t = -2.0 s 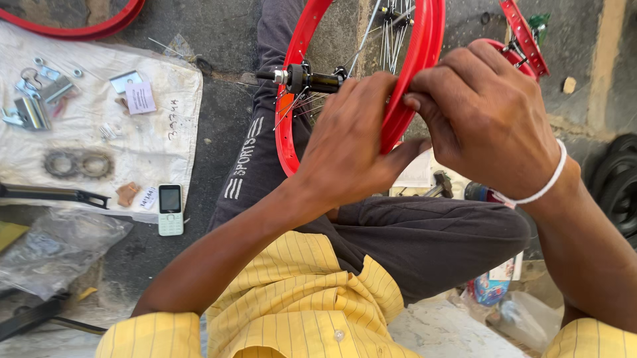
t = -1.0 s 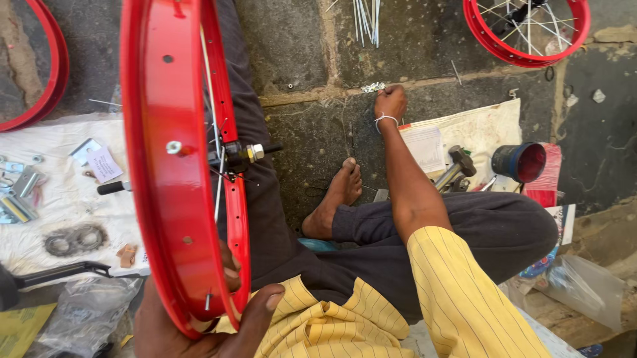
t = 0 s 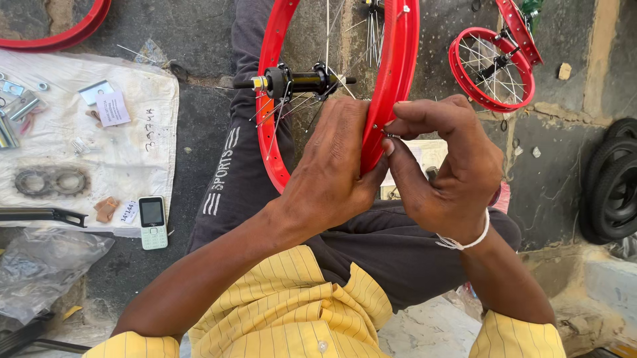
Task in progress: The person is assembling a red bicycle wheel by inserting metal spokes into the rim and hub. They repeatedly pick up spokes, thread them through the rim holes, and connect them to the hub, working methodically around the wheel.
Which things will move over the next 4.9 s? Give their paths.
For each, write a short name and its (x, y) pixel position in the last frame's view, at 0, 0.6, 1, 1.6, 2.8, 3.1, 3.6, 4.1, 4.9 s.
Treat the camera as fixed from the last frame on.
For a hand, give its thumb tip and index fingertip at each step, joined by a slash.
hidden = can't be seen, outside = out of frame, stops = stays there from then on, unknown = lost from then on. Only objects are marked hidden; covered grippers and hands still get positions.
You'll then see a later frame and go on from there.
red wheel rim with black hub and loose spokes: (333, 80) (328, 74) (328, 74) (330, 74) (268, 80) (274, 91) (288, 91) (278, 92) (299, 91)
small silver spoke nipple: (388, 136) (384, 127) (379, 127) (372, 127) (238, 60) (227, 85) (237, 82) (219, 71) (259, 80)
left hand: (390, 149)/(382, 113) (389, 149)/(383, 114) (380, 149)/(380, 116) (371, 155)/(376, 115) (211, 168)/(190, 131) (195, 182)/(172, 132) (204, 181)/(181, 132) (201, 174)/(179, 126) (228, 164)/(207, 124)
right hand: (391, 136)/(410, 105) (391, 133)/(411, 110) (389, 130)/(390, 119) (377, 137)/(383, 128) (240, 151)/(236, 129) (222, 151)/(203, 143) (245, 175)/(218, 131) (223, 157)/(226, 159) (269, 176)/(255, 120)

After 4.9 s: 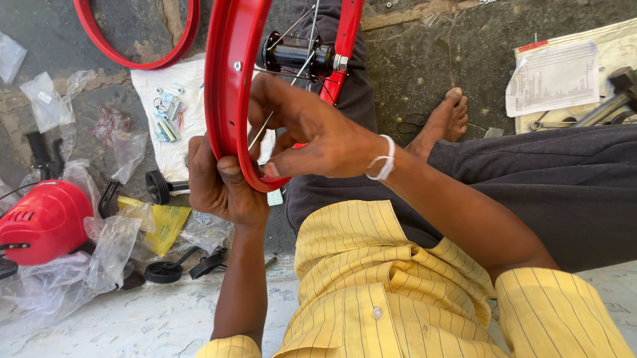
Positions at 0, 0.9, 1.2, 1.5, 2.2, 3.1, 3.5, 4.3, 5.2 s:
red wheel rim with black hub and loose spokes: (287, 57) (303, 30) (289, 3) (295, 10) outside (304, 1) (292, 7) outside (231, 5)
left hand: (227, 156)/(215, 122) (245, 43)/(237, 16) (315, 105)/(260, 66) (311, 117)/(260, 48) (326, 104)/(269, 35) (314, 95)/(261, 36) (321, 96)/(271, 43) (330, 99)/(294, 54) (307, 163)/(258, 141)
right hand: (275, 155)/(246, 108) (216, 63)/(215, 7) (335, 78)/(332, 68) (338, 103)/(326, 95) (322, 71)/(319, 53) (279, 68)/(284, 48) (323, 50)/(338, 52) (333, 27)/(331, 10) outside

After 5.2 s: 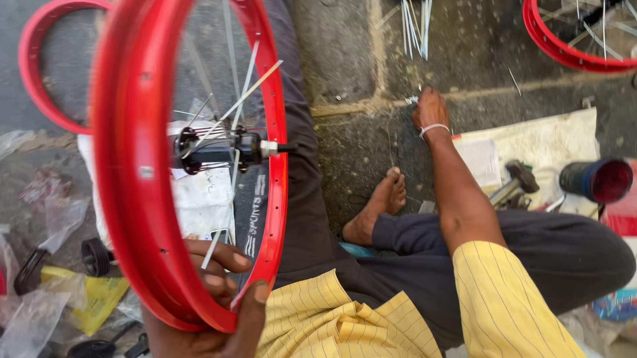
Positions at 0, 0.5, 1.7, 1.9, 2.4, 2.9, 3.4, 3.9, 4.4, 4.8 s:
red wheel rim with black hub and loose spokes: (194, 149) (198, 173) (243, 205) (246, 204) (244, 205) (224, 214) (235, 191) (240, 192) (250, 194) (247, 192)
small silver spoke nipple: hidden (190, 141) (266, 164) (270, 164) (266, 167) hidden hidden hidden hidden hidden
small silver spoke nipple: hidden hidden (241, 308) (247, 308) (249, 308) (213, 173) (177, 176) (177, 182) (192, 181) (183, 174)
left hand: (259, 286)/(210, 276) (256, 263)/(211, 228) (298, 283)/(269, 261) (302, 286)/(271, 260) (297, 285)/(266, 258) (216, 283)/(206, 239) (175, 299)/(176, 238) (174, 298)/(169, 239) (183, 298)/(181, 237) (182, 286)/(184, 236)
right hand: (420, 100)/(424, 91) (421, 97)/(431, 91) (262, 305)/(227, 300) (261, 304)/(245, 308) (255, 300)/(243, 301) (239, 248)/(218, 233) (203, 265)/(177, 263) (202, 266)/(181, 271) (212, 259)/(196, 266) (209, 265)/(202, 267)

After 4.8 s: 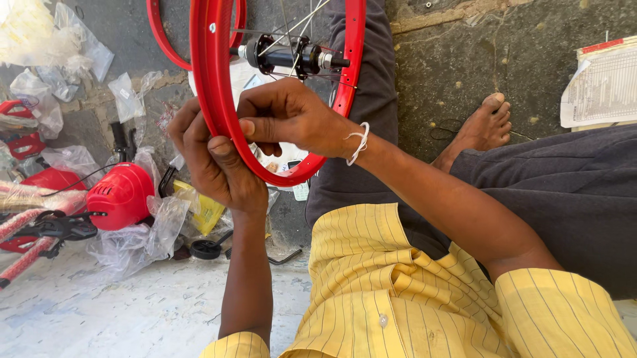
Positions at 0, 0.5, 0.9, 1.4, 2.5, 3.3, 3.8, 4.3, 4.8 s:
red wheel rim with black hub and loose spokes: (280, 57) (277, 52) (274, 54) (258, 67) (265, 55) (254, 50) (281, 22) (283, 41) (316, 36)
small silver spoke nipple: (212, 28) (207, 24) (209, 15) (237, 25) (210, 28) hidden hidden hidden outside
left hand: (215, 141)/(223, 106) (205, 137)/(228, 112) (210, 140)/(229, 110) (216, 143)/(234, 112) (202, 145)/(208, 104) (326, 192)/(268, 133) (306, 124)/(272, 112) (312, 139)/(280, 119) (364, 130)/(335, 81)
right hand: (242, 128)/(241, 141) (240, 124)/(246, 137) (244, 122)/(242, 132) (260, 123)/(246, 114) (232, 122)/(219, 132) (251, 92)/(217, 76) outside outside outside

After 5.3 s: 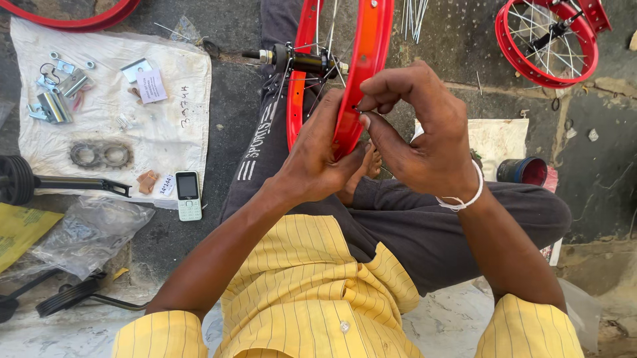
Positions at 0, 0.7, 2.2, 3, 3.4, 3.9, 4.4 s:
red wheel rim with black hub and loose spokes: (336, 64) (336, 73) (303, 58) (300, 68) (292, 69) (317, 65) (320, 72)
small silver spoke nipple: (359, 114) (365, 44) hidden (250, 49) (239, 36) (270, 42) (270, 45)
left hand: (364, 147)/(361, 89) (331, 143)/(329, 113) (224, 130)/(210, 88) (233, 146)/(218, 102) (222, 137)/(213, 96) (238, 140)/(225, 98) (236, 143)/(241, 107)
right hand: (368, 114)/(373, 85) (368, 105)/(371, 90) (321, 89)/(315, 85) (329, 59)/(327, 53) (350, 49)/(347, 51) (284, 122)/(262, 110) (281, 123)/(260, 111)

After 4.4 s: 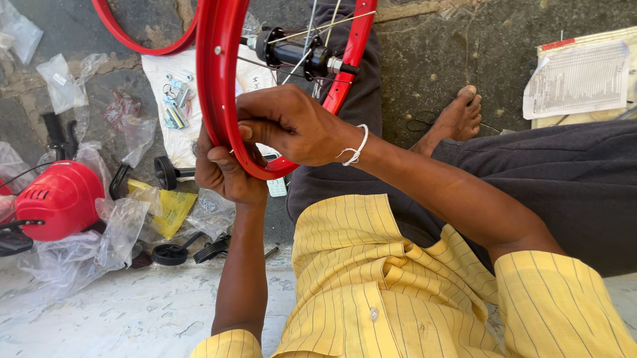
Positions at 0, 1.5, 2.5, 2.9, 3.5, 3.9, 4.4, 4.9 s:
red wheel rim with black hub and loose spokes: (288, 54) (286, 51) (293, 14) (289, 9) (307, 12) (311, 14) (292, 13) (301, 33)
small silver spoke nipple: (217, 50) (228, 39) (250, 12) (242, 12) (270, 14) outside outside outside
left hand: (212, 158)/(224, 114) (224, 144)/(214, 108) (315, 122)/(256, 63) (317, 122)/(256, 65) (330, 123)/(272, 66) (324, 121)/(270, 76) (302, 110)/(233, 41) (316, 112)/(247, 39)
right hand: (237, 134)/(226, 121) (251, 129)/(236, 112) (324, 92)/(309, 60) (315, 99)/(317, 60) (276, 103)/(268, 59) (224, 68)/outside (300, 113)/(299, 99) (333, 79)/(332, 57)

